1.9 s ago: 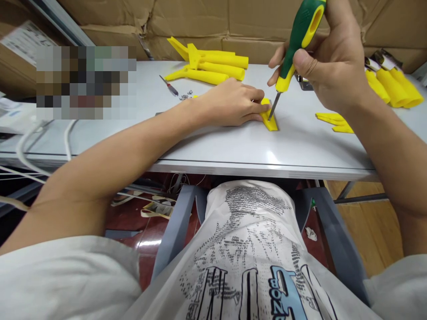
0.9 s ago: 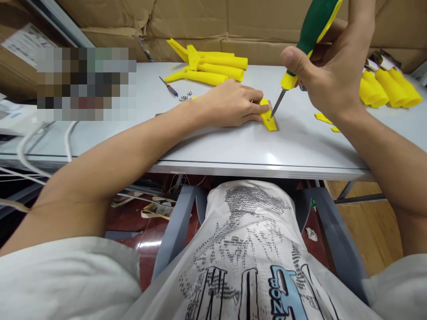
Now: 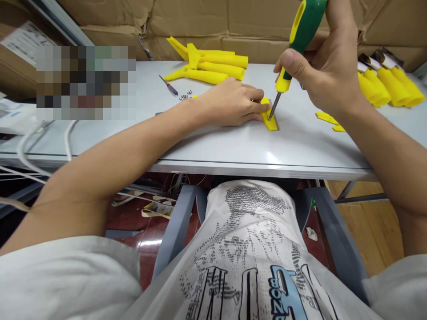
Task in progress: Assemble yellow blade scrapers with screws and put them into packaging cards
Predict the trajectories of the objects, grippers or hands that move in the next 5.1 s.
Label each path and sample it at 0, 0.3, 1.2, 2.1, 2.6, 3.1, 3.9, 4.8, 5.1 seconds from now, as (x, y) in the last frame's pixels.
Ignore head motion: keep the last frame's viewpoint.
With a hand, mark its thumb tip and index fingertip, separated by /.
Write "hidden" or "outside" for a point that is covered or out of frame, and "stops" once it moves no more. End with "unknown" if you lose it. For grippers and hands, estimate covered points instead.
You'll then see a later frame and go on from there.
right hand: (280, 66)/(301, 4) (278, 74)/outside (312, 74)/outside (286, 74)/outside unknown

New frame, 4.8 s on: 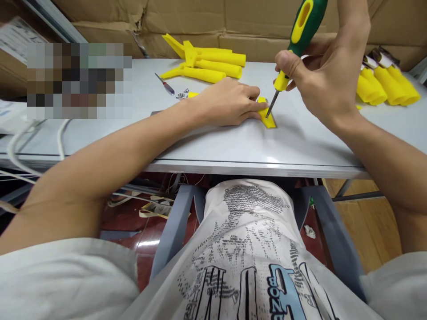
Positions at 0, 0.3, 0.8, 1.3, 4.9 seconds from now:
green and yellow screwdriver: (294, 51) (294, 50) (293, 51) hidden (294, 108)
yellow scraper with blade: (264, 112) (264, 112) (265, 113) (264, 114) (239, 114)

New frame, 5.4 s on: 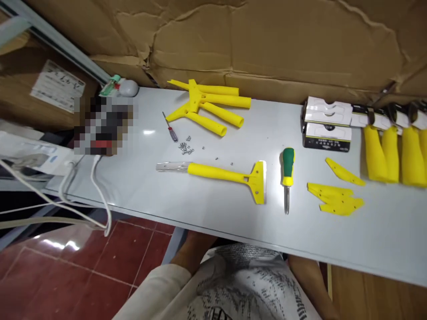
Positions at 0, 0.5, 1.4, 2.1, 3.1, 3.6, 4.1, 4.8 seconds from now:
yellow scraper with blade: (232, 177) (232, 177) (232, 177) (232, 177) (234, 177) (233, 177) (231, 176) (248, 184)
left hand: (222, 232)/(233, 225) (229, 254)/(238, 258) (199, 136)/(200, 132) (221, 163)/(224, 152) (188, 147)/(190, 141) (192, 139)/(193, 137) (185, 156)/(185, 153) (243, 173)/(244, 179)

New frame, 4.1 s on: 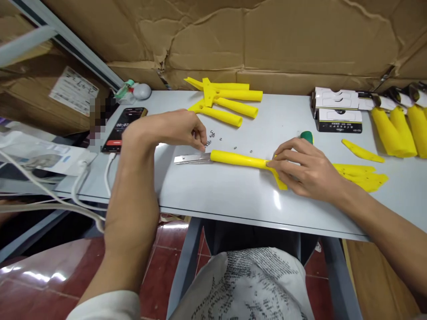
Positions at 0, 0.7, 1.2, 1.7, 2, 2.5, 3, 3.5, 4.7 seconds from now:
yellow scraper with blade: (252, 162) (273, 165) (279, 171) (278, 169) (276, 166) (274, 167) (275, 160) (276, 157) (278, 155)
left hand: (202, 150)/(200, 148) (269, 153)/(269, 159) (275, 165)/(277, 168) (271, 164)/(274, 166) (271, 157)/(275, 158) (273, 175)/(269, 159) (274, 160)/(270, 156) (272, 155)/(272, 156) (277, 163)/(275, 162)
right hand: (276, 169)/(270, 168) (282, 158)/(277, 150) (270, 169)/(281, 165) (275, 163)/(281, 160) (287, 153)/(283, 155) (284, 155)/(280, 159) (288, 150)/(287, 150) (285, 150)/(287, 154) (282, 152)/(286, 141)

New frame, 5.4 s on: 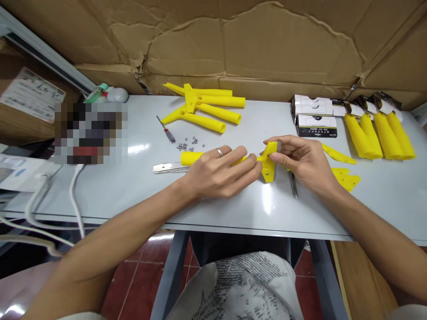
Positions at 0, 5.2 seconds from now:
yellow scraper with blade: (259, 160) (261, 121)
left hand: (252, 163)/(253, 166) (253, 210)/(259, 207)
right hand: (263, 157)/(263, 142) (297, 132)/(302, 118)

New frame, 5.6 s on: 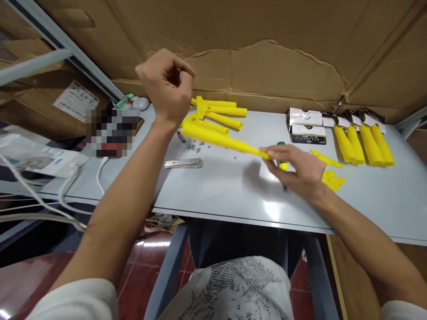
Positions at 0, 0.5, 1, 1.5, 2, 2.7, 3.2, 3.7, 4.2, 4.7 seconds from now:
yellow scraper with blade: (234, 144) (227, 168) (228, 163) (242, 161) (243, 160) (243, 158) (236, 164) (238, 153) (241, 152) (242, 153)
left hand: (186, 70)/(192, 76) (235, 158)/(235, 158) (249, 156)/(247, 157) (251, 162)/(254, 166) (251, 164)/(254, 165) (254, 166)/(256, 147) (257, 165)/(261, 140) (255, 155)/(254, 125) (258, 158)/(260, 126) (260, 159)/(260, 127)
right hand: (265, 161)/(265, 160) (255, 184)/(249, 182) (258, 172)/(250, 169) (258, 170)/(248, 168) (263, 166)/(254, 163) (261, 168)/(261, 174) (263, 167)/(268, 179) (261, 151)/(265, 152) (252, 161)/(263, 163) (255, 156)/(263, 164)

